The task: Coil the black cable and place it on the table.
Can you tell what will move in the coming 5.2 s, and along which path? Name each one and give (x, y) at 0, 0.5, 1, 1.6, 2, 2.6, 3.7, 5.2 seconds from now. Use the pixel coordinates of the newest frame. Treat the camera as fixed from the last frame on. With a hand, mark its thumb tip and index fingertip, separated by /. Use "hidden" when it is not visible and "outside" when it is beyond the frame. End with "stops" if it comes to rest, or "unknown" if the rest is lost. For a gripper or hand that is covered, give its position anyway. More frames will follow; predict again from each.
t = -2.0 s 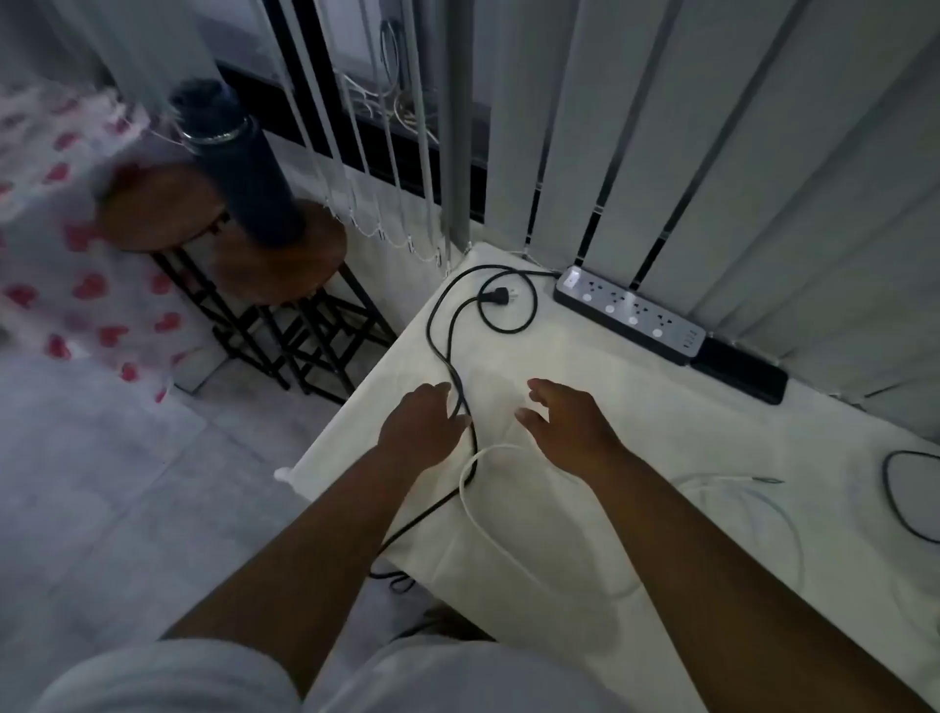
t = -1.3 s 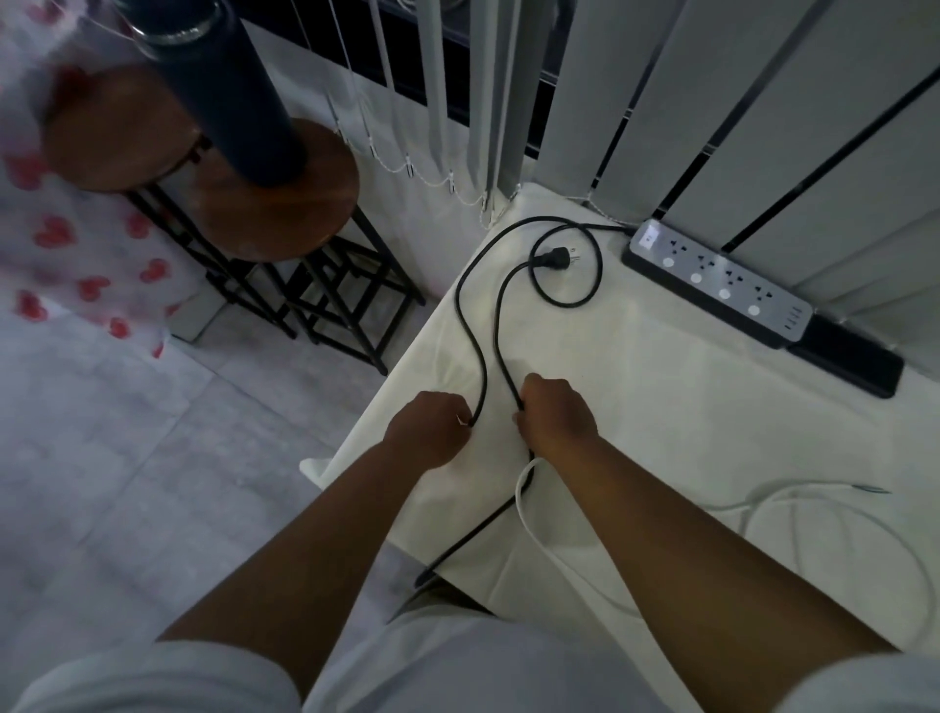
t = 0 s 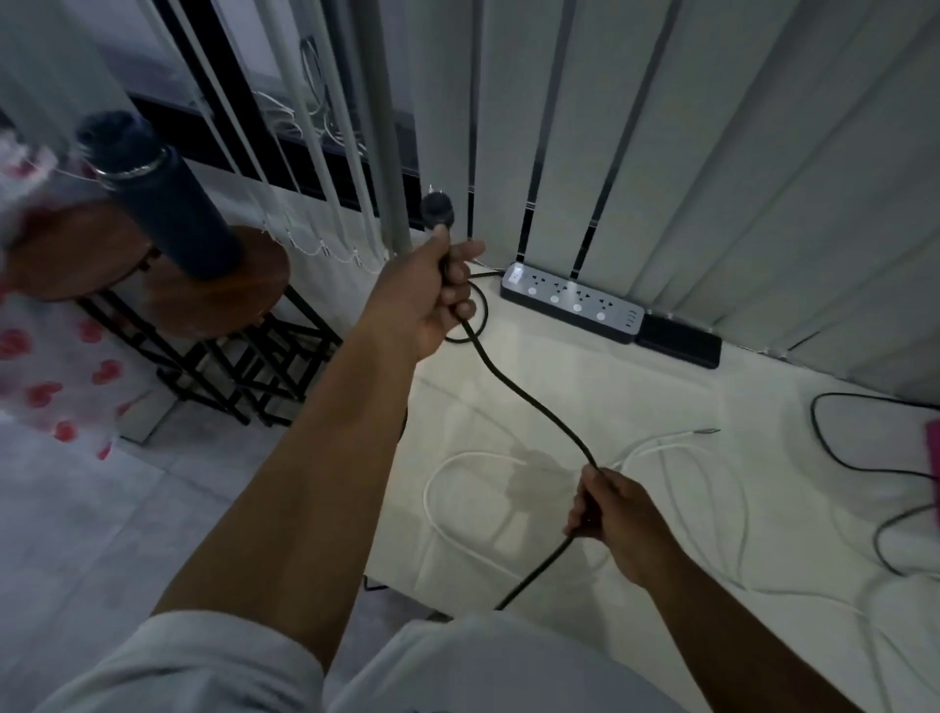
black power cable with plug: (517, 388) (622, 364) (572, 417) (521, 398) (524, 401) (561, 418) (565, 408) (541, 428)
left hand: (442, 229)/(480, 251) (549, 302)/(572, 332) (589, 379)/(603, 396) (511, 265)/(530, 294) (502, 264)/(523, 309) (524, 284)/(541, 322) (538, 291)/(560, 318) (509, 284)/(524, 339)
right hand: (583, 470)/(578, 497) (692, 367)/(663, 354) (613, 345)/(614, 352) (503, 511)/(504, 543) (612, 459)/(636, 497) (672, 343)/(632, 333) (573, 419)/(549, 469) (689, 405)/(661, 397)

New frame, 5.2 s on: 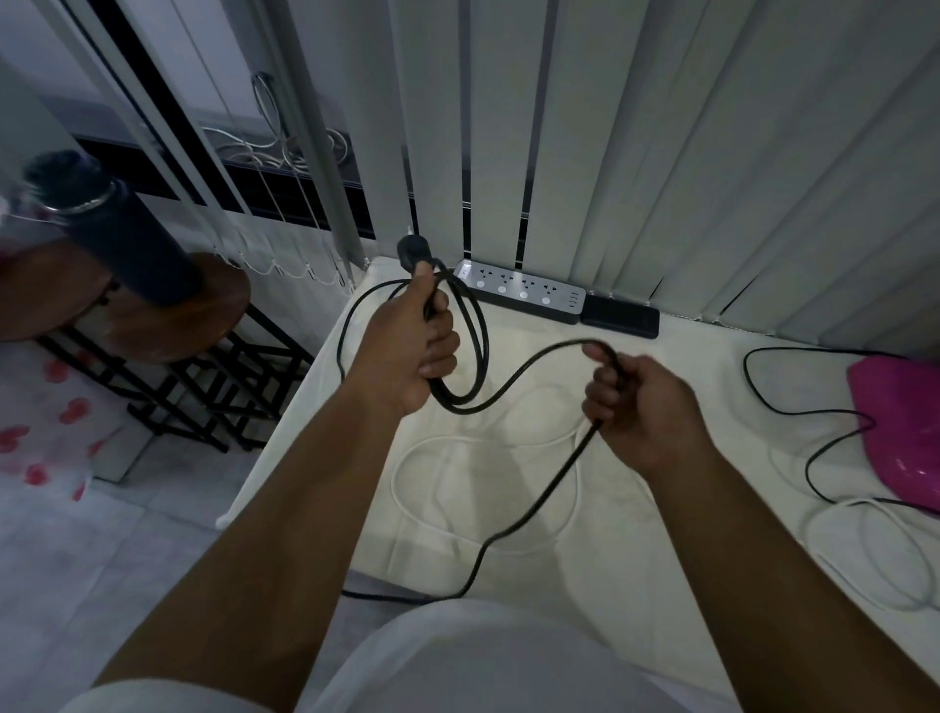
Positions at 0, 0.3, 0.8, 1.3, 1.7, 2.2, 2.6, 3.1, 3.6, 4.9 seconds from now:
black power cable with plug: (473, 390) (502, 390) (513, 394) (510, 393) (510, 393) (510, 392) (480, 348) (413, 305) (484, 359) (460, 327)
left hand: (426, 261)/(443, 307) (462, 273)/(496, 316) (498, 293)/(518, 320) (472, 265)/(491, 316) (473, 279)/(483, 337) (471, 274)/(480, 346) (412, 228)/(437, 291) (314, 162)/(343, 225) (438, 250)/(448, 301) (426, 249)/(444, 279)
right hand: (608, 358)/(581, 354) (556, 324)/(540, 307) (515, 335)/(537, 349) (554, 331)/(536, 340) (571, 300)/(572, 366) (568, 302)/(563, 353) (478, 404)/(451, 436) (531, 446)/(545, 476) (582, 323)/(552, 319) (487, 385)/(498, 429)

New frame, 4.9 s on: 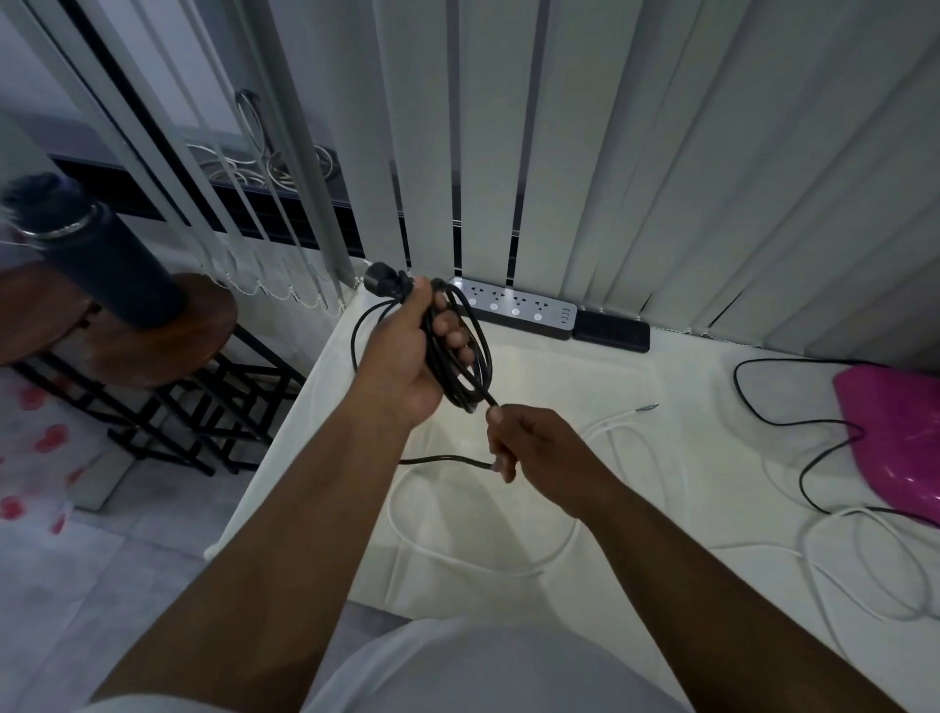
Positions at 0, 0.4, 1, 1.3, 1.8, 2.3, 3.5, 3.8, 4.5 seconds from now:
black power cable with plug: (458, 353) (399, 329) (384, 333) (400, 331) (400, 322) (353, 296) (345, 322) stops
left hand: (423, 274)/(442, 305) (327, 225)/(352, 258) (335, 250)/(349, 281) (385, 269)/(397, 292) (396, 272)/(409, 287) (317, 238)/(321, 250) (310, 262)/(314, 276) (326, 279)/(330, 296) (316, 267)/(321, 283)
right hand: (487, 410)/(499, 454) (458, 458)/(464, 478) (494, 326)/(481, 341) (436, 277)/(421, 288) (394, 295)/(401, 295) (391, 369)/(403, 383) (409, 308)/(406, 313) (401, 271)/(388, 260) (469, 294)/(462, 299)

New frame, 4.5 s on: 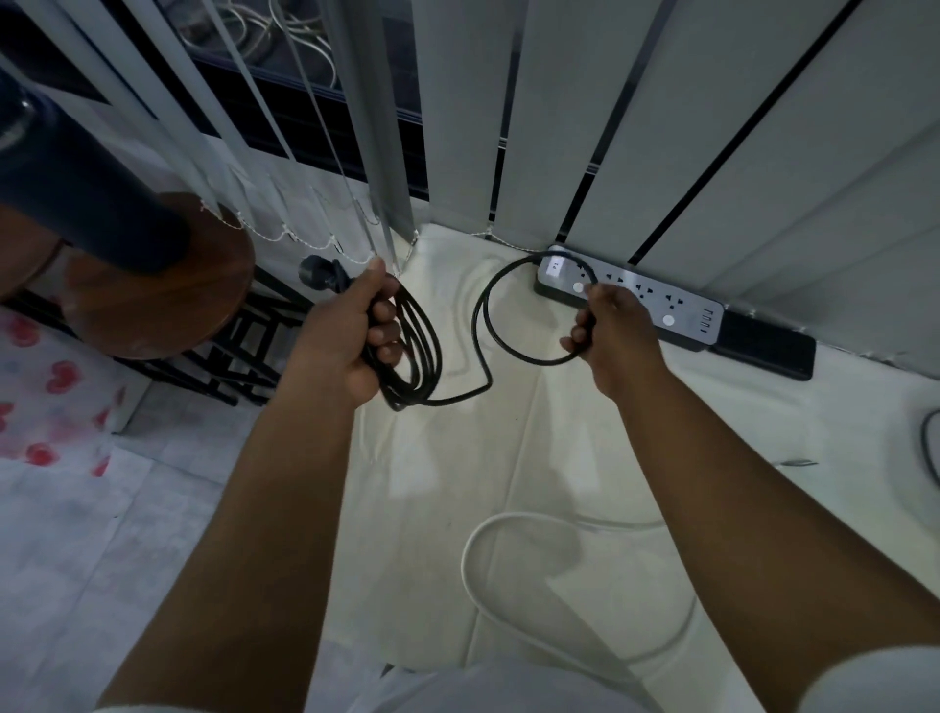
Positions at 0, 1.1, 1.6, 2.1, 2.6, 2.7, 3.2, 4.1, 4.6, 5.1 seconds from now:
black power cable with plug: (426, 338) (361, 291) (449, 343) (467, 340) (466, 312) (466, 313) (485, 326) (496, 344) (479, 322) (444, 283)
left hand: (383, 259)/(392, 289) (241, 168)/(288, 226) (417, 259)/(428, 296) (456, 262)/(462, 291) (435, 249)/(441, 279) (436, 248)/(441, 283) (451, 279)/(464, 299) (472, 290)/(492, 314) (429, 241)/(456, 285) (369, 203)/(400, 248)
right hand: (592, 294)/(577, 296) (512, 336)/(520, 335) (518, 279)/(513, 280) (493, 323)/(480, 303) (486, 355)/(474, 341) (486, 366)/(471, 351) (537, 326)/(569, 293) (539, 303)/(518, 275) (554, 293)/(543, 273) (443, 409)/(436, 397)

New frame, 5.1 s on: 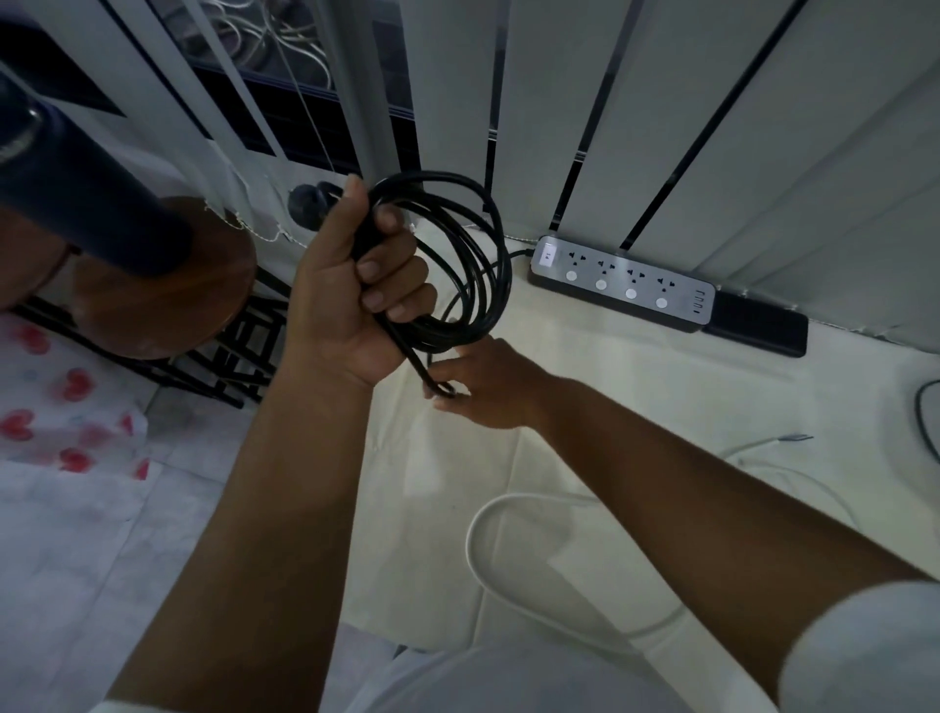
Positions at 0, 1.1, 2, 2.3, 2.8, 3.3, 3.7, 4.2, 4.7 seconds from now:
black power cable with plug: (438, 268) (420, 273) (460, 253) (454, 254) (452, 251) (463, 241) (471, 255) (466, 257) (464, 259)
left hand: (362, 188)/(393, 228) (416, 228)/(440, 254) (458, 202)/(468, 215) (440, 201)/(423, 196) (423, 246)/(427, 260) (442, 265)/(428, 258) (437, 265)/(424, 273) (437, 263)/(430, 272) (426, 264)/(417, 263)
right hand: (443, 394)/(435, 383) (445, 233)/(439, 230) (484, 244)/(484, 250) (469, 229)/(467, 235) (496, 241)/(488, 217) (483, 291)/(487, 264) (498, 245)/(508, 229) (488, 225)/(499, 216) (480, 224)/(493, 214)

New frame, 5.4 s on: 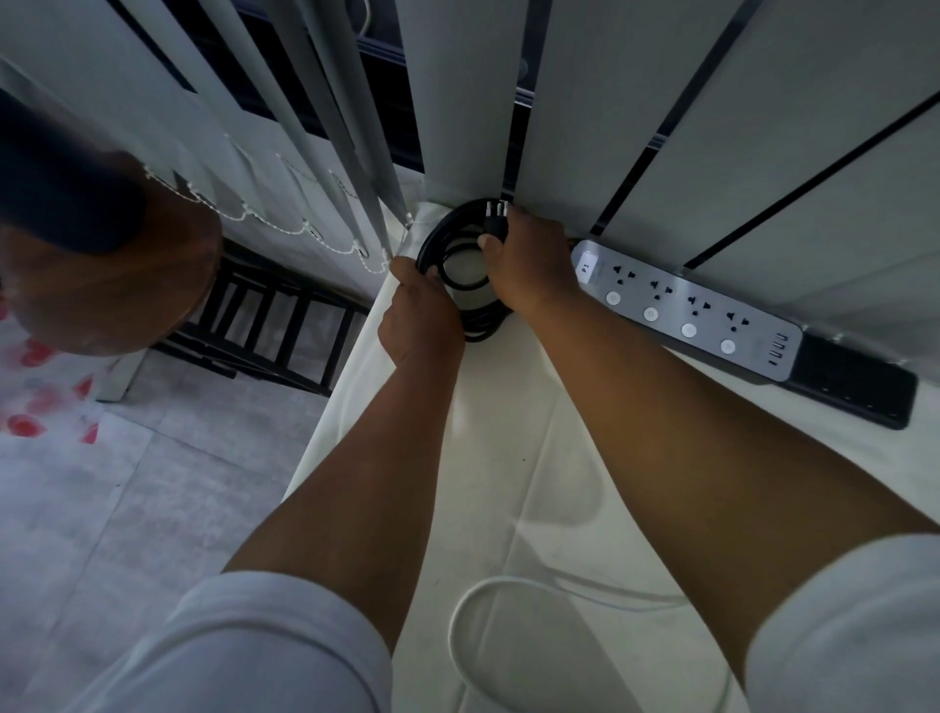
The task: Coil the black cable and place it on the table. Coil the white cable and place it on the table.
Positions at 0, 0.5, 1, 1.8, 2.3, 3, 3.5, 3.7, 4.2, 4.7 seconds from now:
left hand: (424, 268)/(399, 270) (425, 267)/(406, 270) (427, 269)/(413, 268) (436, 261)/(424, 231) (428, 294)/(417, 241) (451, 314)/(425, 250) (441, 301)/(401, 254) (465, 320)/(433, 270) (506, 390)/(476, 327) (657, 619)/(645, 539)
right hand: (485, 234)/(501, 230) (477, 242)/(485, 219) (479, 234)/(489, 210) (482, 230)/(509, 230) (499, 320)/(505, 311) (490, 295)/(498, 287) (503, 348)/(504, 302) (497, 365)/(507, 297) (534, 425)/(556, 349) (701, 614)/(744, 547)

